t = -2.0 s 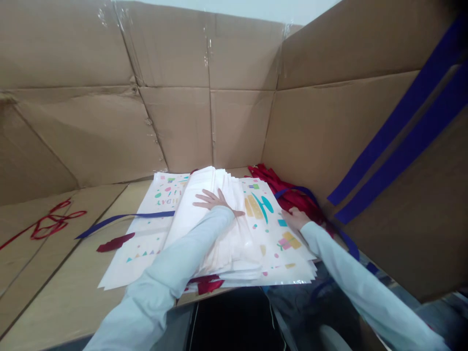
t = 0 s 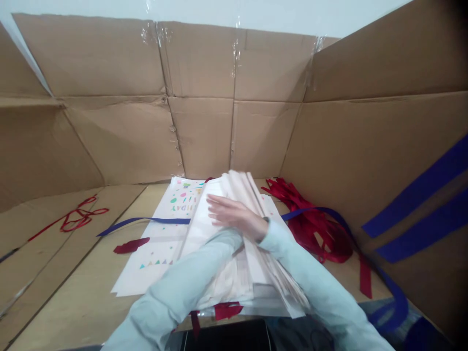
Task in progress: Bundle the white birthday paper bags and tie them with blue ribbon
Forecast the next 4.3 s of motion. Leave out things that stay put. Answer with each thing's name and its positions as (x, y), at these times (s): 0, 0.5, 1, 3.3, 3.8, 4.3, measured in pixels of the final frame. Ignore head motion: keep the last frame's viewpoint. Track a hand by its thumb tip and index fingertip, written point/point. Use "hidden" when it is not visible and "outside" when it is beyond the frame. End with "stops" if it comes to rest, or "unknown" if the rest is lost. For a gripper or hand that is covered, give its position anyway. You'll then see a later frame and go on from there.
stack of white birthday paper bags: (223, 244) (227, 244) (227, 245) (239, 252) (236, 246) (221, 246)
left hand: (241, 207)/(233, 208) (258, 227)/(239, 204) (258, 227)/(238, 205) (264, 230)/(238, 207) (260, 230)/(238, 206) unknown
right hand: (224, 199)/(214, 194) (306, 217)/(301, 218) (293, 220)/(295, 225) unknown

